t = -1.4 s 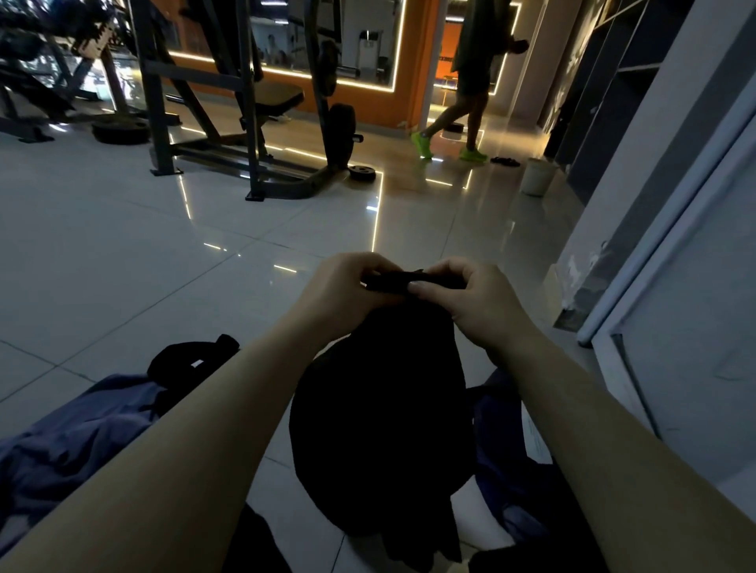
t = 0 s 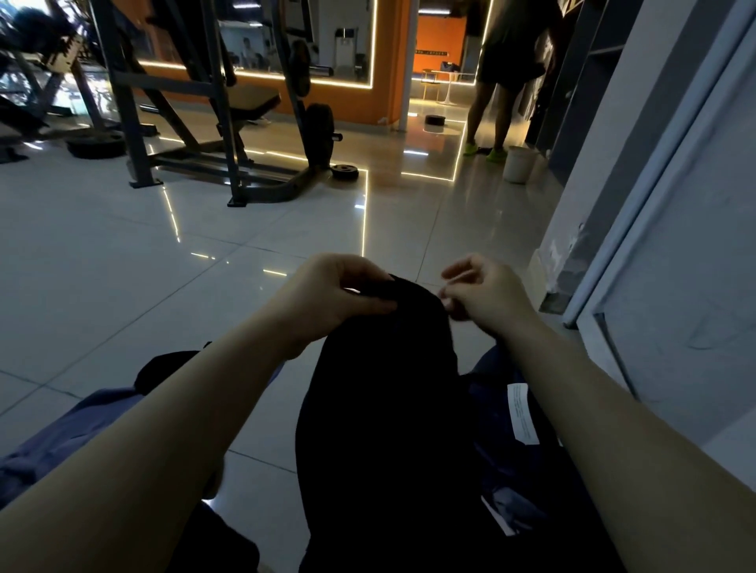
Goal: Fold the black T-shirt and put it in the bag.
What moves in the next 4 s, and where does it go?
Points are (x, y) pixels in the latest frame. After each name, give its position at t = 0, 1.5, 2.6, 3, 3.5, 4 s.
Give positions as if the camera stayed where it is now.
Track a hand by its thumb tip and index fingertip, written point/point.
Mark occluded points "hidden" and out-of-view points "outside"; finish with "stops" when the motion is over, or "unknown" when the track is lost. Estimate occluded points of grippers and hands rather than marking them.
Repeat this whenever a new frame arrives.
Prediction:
black shorts: (384, 431) (364, 411) (371, 424) (360, 410) (383, 394) (368, 401)
left hand: (389, 308)/(398, 287) (391, 278)/(386, 259) (379, 301)/(389, 292) (379, 286)/(389, 274) (370, 278)/(375, 273) (262, 313)/(262, 314)
right hand: (447, 292)/(442, 279) (411, 276)/(402, 256) (397, 266)/(405, 264) (425, 272)/(410, 268) (404, 281)/(405, 282) (431, 277)/(437, 266)

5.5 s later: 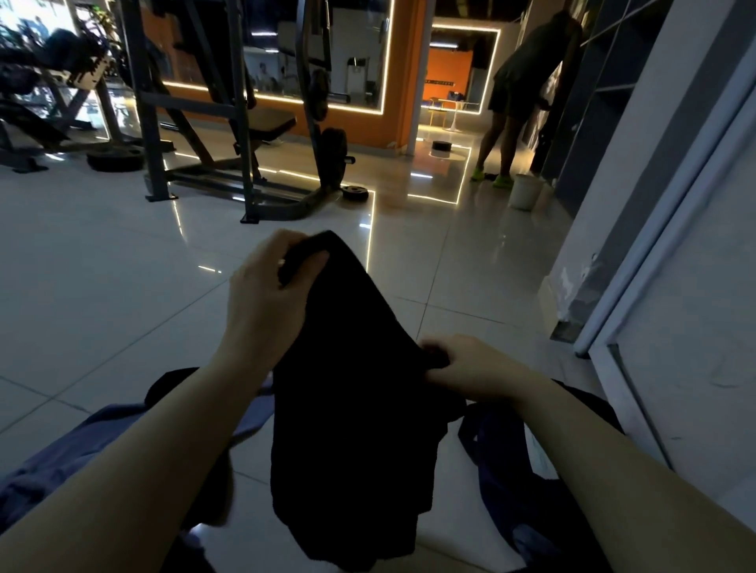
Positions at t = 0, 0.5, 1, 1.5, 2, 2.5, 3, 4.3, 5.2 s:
black shorts: (354, 408) (352, 396) (383, 384) (361, 439) (410, 427) (477, 397) (412, 405) (401, 413) (392, 469)
left hand: (317, 249)/(317, 240) (278, 274)/(279, 277) (311, 272)/(309, 278) (432, 308)/(438, 300) (362, 317)/(361, 291) (434, 431)/(430, 378) (343, 313)/(340, 315) (299, 258)/(317, 249) (311, 317)/(329, 324)
right hand: (418, 372)/(413, 366) (493, 323)/(488, 297) (514, 324)/(509, 321) (433, 380)/(414, 350) (440, 308)/(446, 311) (531, 231)/(537, 238) (544, 303)/(540, 319) (498, 371)/(485, 333) (496, 446)/(466, 424)

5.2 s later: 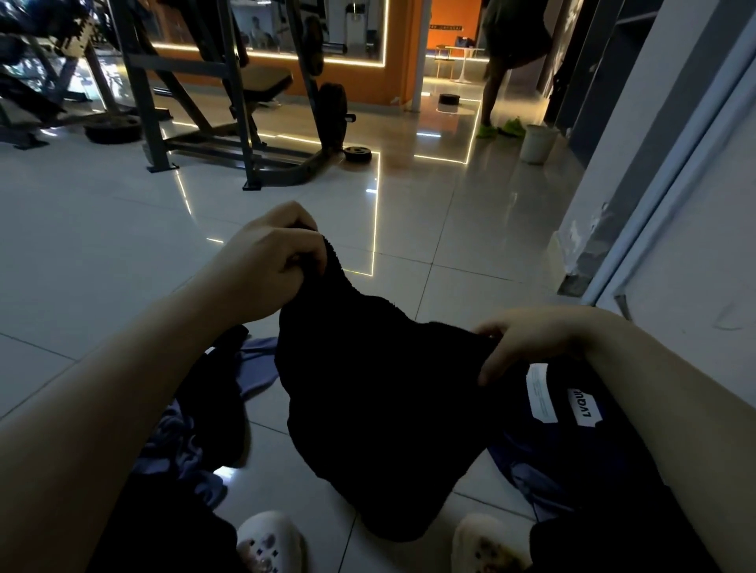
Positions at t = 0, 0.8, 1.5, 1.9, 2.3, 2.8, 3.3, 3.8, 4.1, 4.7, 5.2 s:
black shorts: (384, 402) (408, 365) (399, 383) (297, 429) (282, 381) (309, 403) (312, 369) (372, 413) (393, 388) (383, 405) (383, 420)
left hand: (299, 261)/(318, 267) (315, 262)/(319, 244) (326, 312)/(331, 297) (325, 303)/(319, 283) (310, 235)/(303, 212) (247, 249)/(241, 232) (366, 237)/(353, 204) (271, 308)/(259, 286) (207, 346)/(263, 315) (314, 308)/(305, 318) (337, 413)/(341, 393)
right hand: (485, 381)/(457, 362) (536, 310)/(557, 303) (532, 292)/(512, 290) (459, 396)/(439, 347) (395, 423)/(378, 340) (467, 318)/(476, 313) (400, 413)/(368, 360) (499, 301)/(495, 289) (552, 307)/(505, 278) (452, 325)/(457, 317) (418, 408)/(415, 385)

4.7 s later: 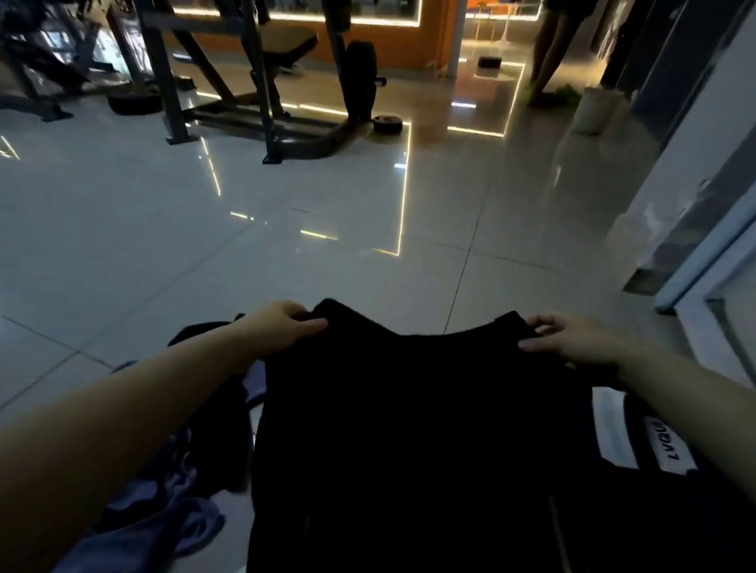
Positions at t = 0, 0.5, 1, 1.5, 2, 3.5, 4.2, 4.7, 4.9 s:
black shorts: (413, 455) (409, 449) (404, 444) (400, 436) (399, 433) (392, 435) (394, 432) (381, 428) (381, 431)
left hand: (326, 320)/(316, 330) (355, 437)/(360, 410) (259, 552)/(284, 500) (317, 477)/(335, 468) (332, 489)/(331, 474) (288, 457)/(287, 439) (286, 446)/(295, 432) (313, 517)/(325, 491) (320, 551)/(340, 534)
right hand: (511, 350)/(514, 335) (453, 437)/(449, 406) (488, 514)/(459, 459) (382, 526)/(375, 498) (415, 499)/(405, 491) (352, 488)/(352, 476) (399, 494)/(394, 470) (384, 486)/(384, 450) (380, 496)/(377, 488)

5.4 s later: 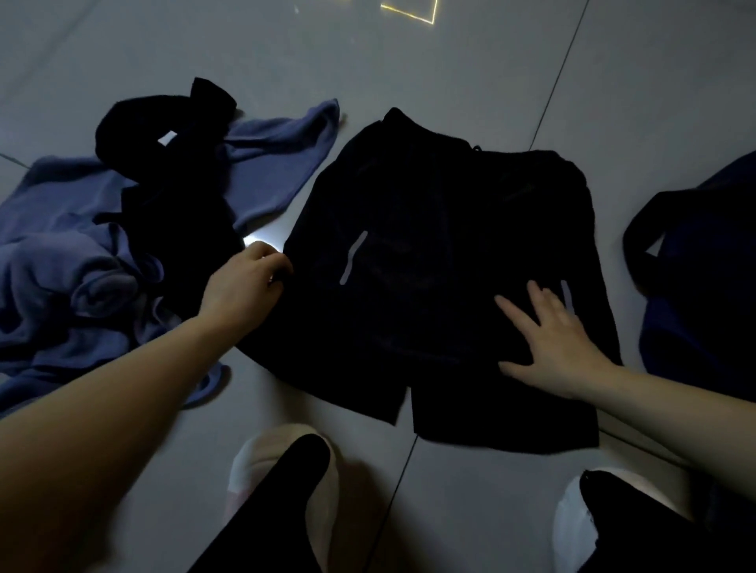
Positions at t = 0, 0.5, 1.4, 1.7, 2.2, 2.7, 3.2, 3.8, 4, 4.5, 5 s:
black shorts: (439, 284) (442, 288) (412, 264) (418, 270) (432, 274) (441, 279) (446, 282) (444, 272) (444, 276) (440, 316) (439, 370)
left hand: (278, 280)/(288, 264) (259, 275)/(267, 261) (377, 397)/(393, 387) (373, 404)/(377, 406) (417, 433)/(419, 432) (377, 392)/(391, 337) (389, 396)/(387, 355) (353, 372)/(365, 353) (347, 387)/(368, 378) (403, 337)/(404, 296) (380, 300)/(357, 268)
right hand: (494, 366)/(499, 292) (505, 363)/(513, 283) (576, 398)/(568, 372) (584, 404)/(586, 380) (605, 405)/(597, 401) (507, 397)/(499, 331) (517, 392)/(509, 363) (496, 365)/(509, 366) (490, 386)/(494, 374) (490, 340)/(490, 269) (516, 327)/(535, 286)

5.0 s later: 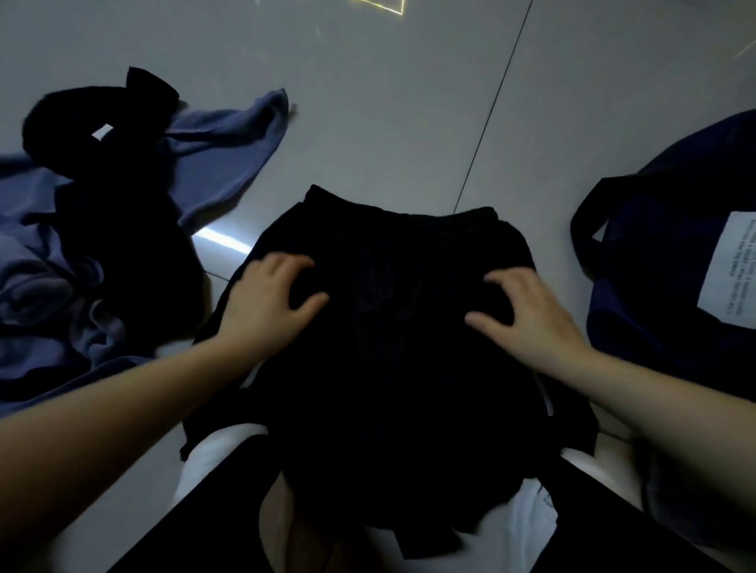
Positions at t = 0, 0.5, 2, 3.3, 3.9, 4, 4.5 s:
black shorts: (392, 360) (395, 354) hidden outside (388, 297) (391, 300) (395, 296)
left hand: (329, 293)/(308, 261) (319, 191)/(311, 197) unknown
right hand: (465, 314)/(485, 273) (476, 218)/(481, 210) unknown

